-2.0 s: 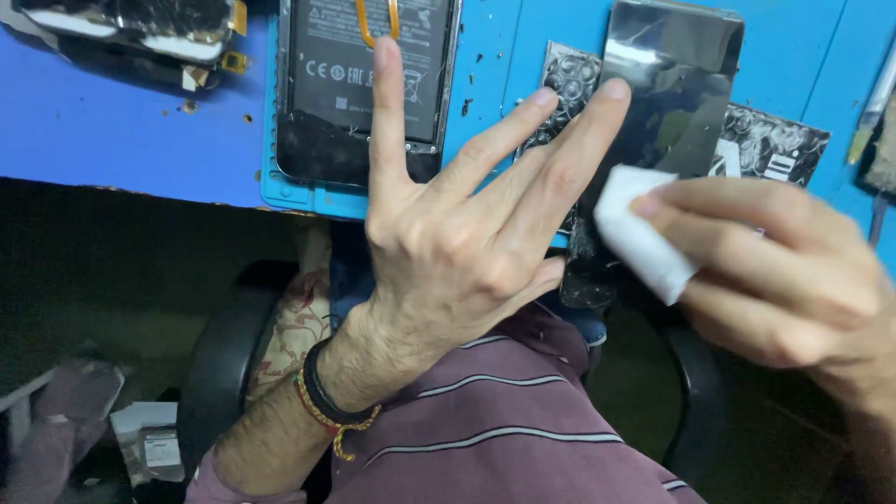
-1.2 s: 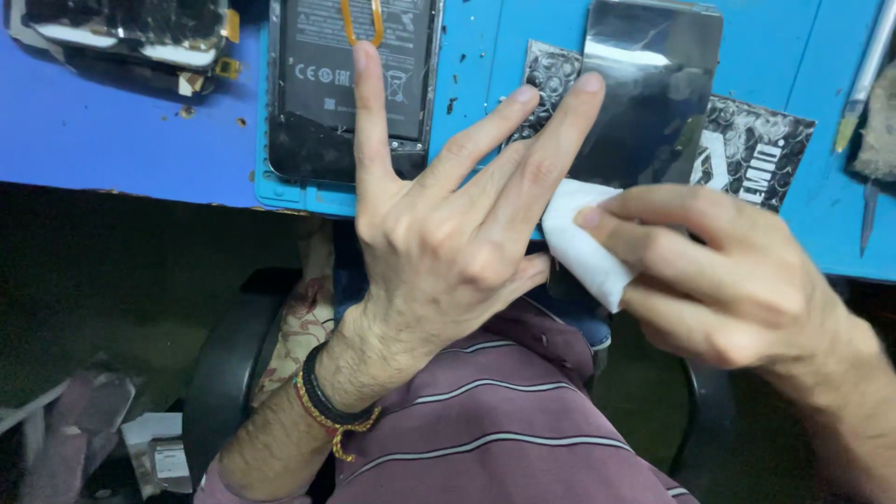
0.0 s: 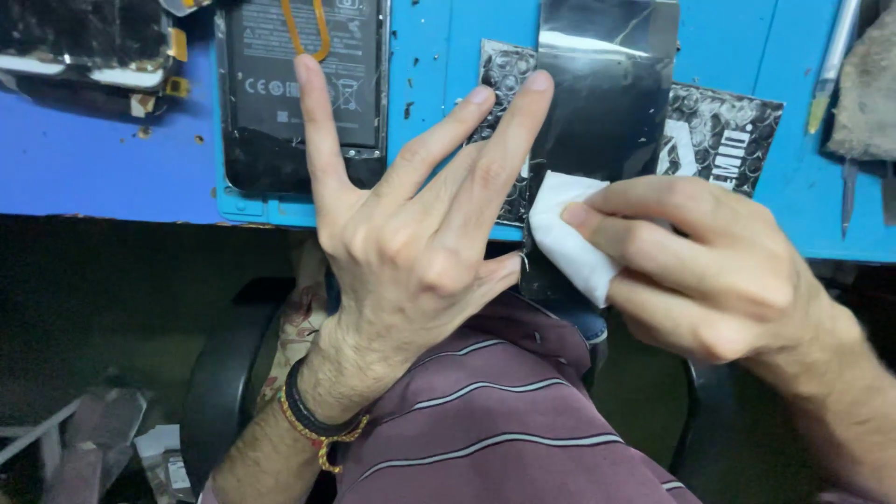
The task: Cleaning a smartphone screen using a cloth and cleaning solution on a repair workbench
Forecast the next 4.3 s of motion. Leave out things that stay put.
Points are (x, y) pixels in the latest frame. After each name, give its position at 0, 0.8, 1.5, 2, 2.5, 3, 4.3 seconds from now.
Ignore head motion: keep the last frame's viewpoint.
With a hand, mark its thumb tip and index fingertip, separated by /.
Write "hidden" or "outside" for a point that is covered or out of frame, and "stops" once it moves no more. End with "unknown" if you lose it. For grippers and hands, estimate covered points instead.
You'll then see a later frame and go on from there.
white cleaning cloth: (571, 234) (639, 194) (744, 240) (703, 233) (682, 178) (687, 172) (693, 221)
black phone screen panel: (599, 147) (624, 135) (613, 140) (616, 115) (601, 88) (604, 99) (622, 110)
left hand: (511, 179)/(537, 82) (572, 221)/(543, 86) (502, 203)/(573, 160) (630, 223)/(632, 216) (609, 213)/(628, 202) (606, 218)/(632, 205) (623, 222)/(638, 215)
right hand: (605, 275)/(631, 265) (663, 242)/(689, 233) (665, 239)/(749, 244) (706, 256)/(712, 278) (674, 200)/(672, 238) (701, 203)/(674, 233) (698, 250)/(680, 276)

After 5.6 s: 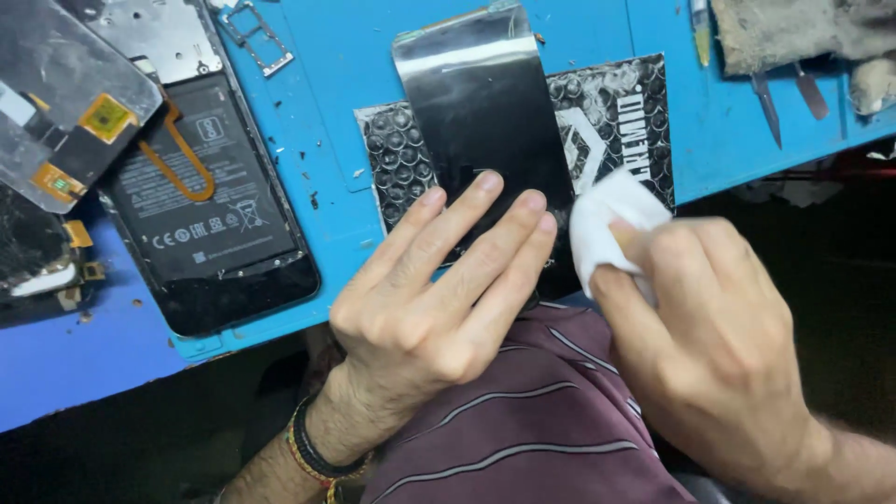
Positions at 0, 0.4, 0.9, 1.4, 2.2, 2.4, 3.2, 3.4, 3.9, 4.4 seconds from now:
white cleaning cloth: (612, 227) (596, 178) (608, 199) (783, 255) (813, 375) (677, 339) (828, 472) hidden outside (67, 456)
black phone screen panel: (493, 154) (493, 152) (497, 150) (510, 146) (500, 154) stops
left hand: (527, 233)/(550, 222) (523, 233)/(549, 222) (531, 227)/(558, 217) (615, 304)/(582, 205) outside/(784, 182) (771, 451)/(664, 341) unknown
right hand: (615, 260)/(623, 284) (623, 197)/(612, 223) (611, 215)/(627, 254) (789, 266)/(771, 240) (810, 354)/outside (753, 344)/(687, 320) (797, 304)/(717, 362) unknown

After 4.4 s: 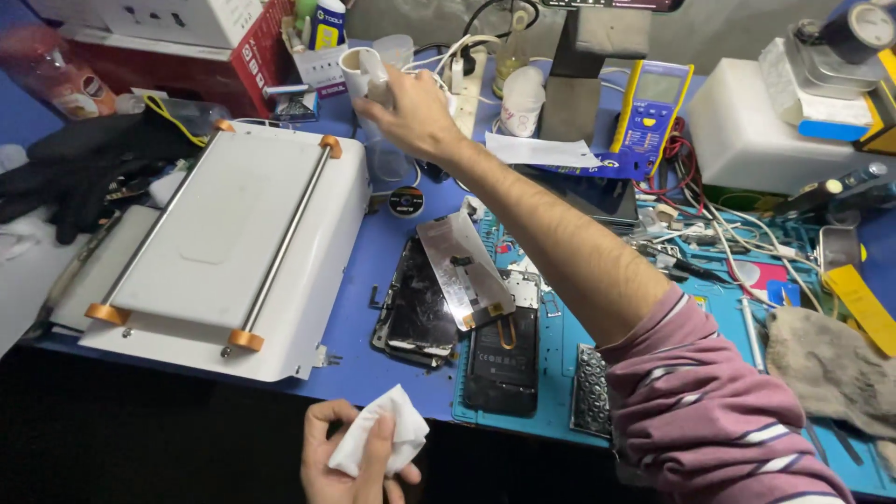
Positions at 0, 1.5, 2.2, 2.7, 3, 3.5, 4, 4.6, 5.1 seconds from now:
white cleaning cloth: (381, 435) (425, 386) (411, 451) (529, 435) outside outside (833, 501) (842, 459) (845, 455)
black phone screen panel: (642, 391) (642, 391) (642, 391) (642, 391) (642, 391) (642, 391) (642, 391) (669, 472) (714, 440)
clear spray bottle: (384, 133) (561, 358) (388, 131) (401, 161) (401, 161) hidden hidden hidden hidden
left hand: (385, 410)/(364, 424) (423, 402)/(400, 337) (401, 444)/(409, 435) (522, 432)/(512, 422) outside/(726, 491) outside (632, 456)/(647, 442) (670, 417)/(700, 423) outside/(690, 396)
right hand: (357, 100)/(371, 88) (562, 367)/(519, 347) (376, 105)/(372, 59) (570, 362)/(542, 306) (746, 502)/(726, 469) outside (831, 496)/(820, 486) (853, 448)/(858, 446) (863, 446)/(865, 443)

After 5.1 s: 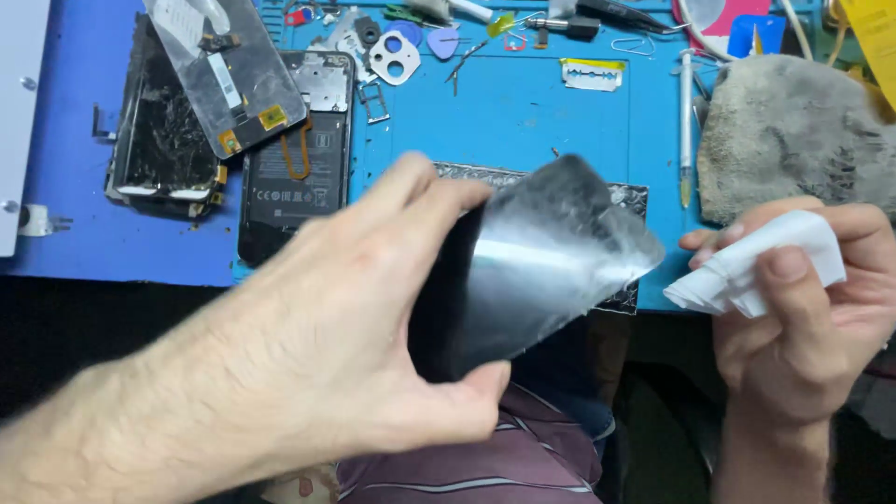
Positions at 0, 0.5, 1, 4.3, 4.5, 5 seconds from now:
white cleaning cloth: (756, 266) (732, 268) (739, 273) (532, 241) (506, 272) (506, 254)
black phone screen panel: (529, 266) (490, 317) (562, 333) (528, 320) (524, 333) (537, 336)
left hand: (499, 386)/(502, 202) (471, 450)/(443, 234) (521, 414)/(567, 323) (446, 267)/(498, 254) (462, 274)/(503, 274) (476, 294)/(571, 302)
right hand: (784, 250)/(793, 245) (755, 262)/(771, 245) (766, 270)/(734, 250) (529, 312)/(511, 271) (487, 352)/(493, 305) (493, 330)/(492, 286)

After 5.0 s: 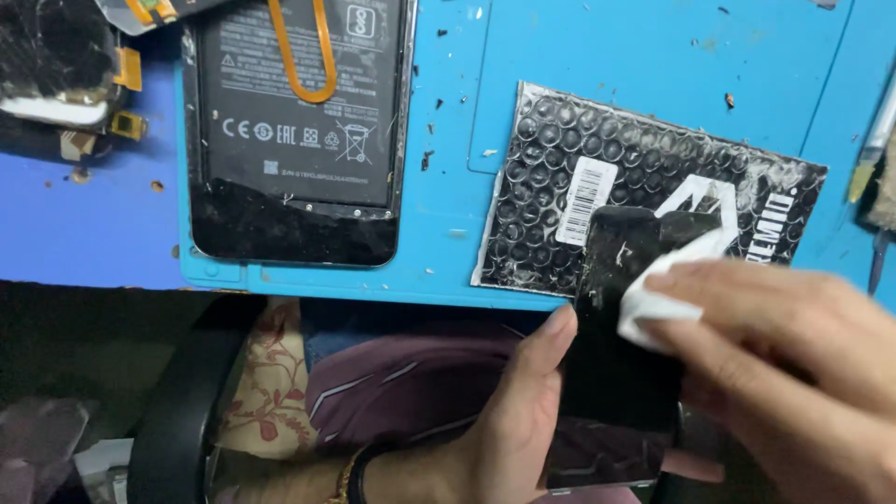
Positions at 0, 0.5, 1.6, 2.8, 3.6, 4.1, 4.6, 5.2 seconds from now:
white cleaning cloth: (665, 290) (672, 291) (606, 322) (617, 288) (624, 293) (638, 302) (637, 321) (826, 470)
black phone screen panel: (627, 357) (631, 355) (623, 375) (619, 357) (622, 353) (619, 357) (620, 367) (586, 344)
left hand: (571, 313)/(676, 319) (564, 315)/(660, 294) (556, 318)/(624, 310) (566, 314)/(638, 298) (573, 315)/(637, 287) (570, 321)/(633, 307) (558, 332)/(620, 303) (503, 398)/(544, 349)
right hand: (654, 410)/(634, 331) (660, 437)/(638, 318) (666, 387)/(642, 311) (634, 394)/(600, 306) (639, 386)/(593, 293) (651, 368)/(609, 292) (625, 400)/(597, 323) outside/(806, 470)

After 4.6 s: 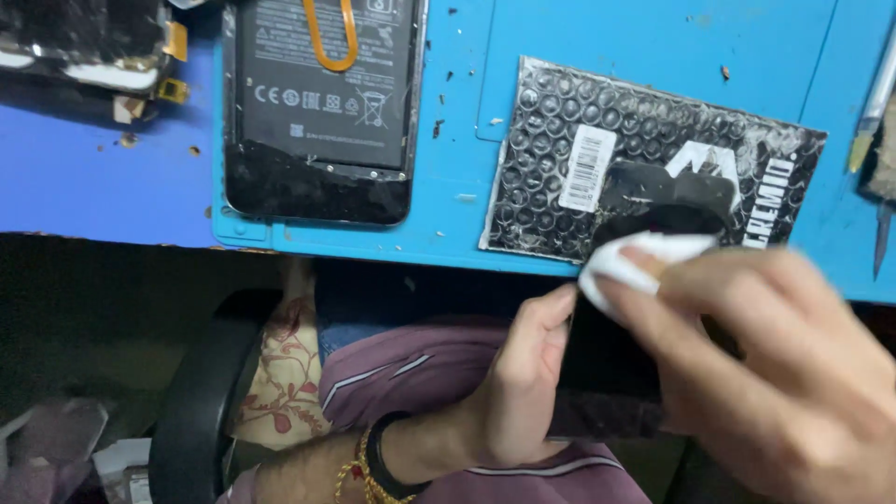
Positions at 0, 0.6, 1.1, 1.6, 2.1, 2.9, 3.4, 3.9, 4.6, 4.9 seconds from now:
white cleaning cloth: (633, 266) (819, 406) hidden hidden hidden (840, 27) outside hidden hidden hidden
black phone screen panel: (623, 333) (589, 312) (695, 66) outside (496, 43) (559, 56) (558, 73) (513, 58) (542, 77) (558, 107)
left hand: (562, 300)/(622, 273) (509, 360)/(549, 321) (563, 113)/outside outside (345, 59)/outside outside (342, 53)/outside (269, 76)/outside unknown
right hand: (623, 341)/(596, 272) (790, 455)/(799, 405) unknown

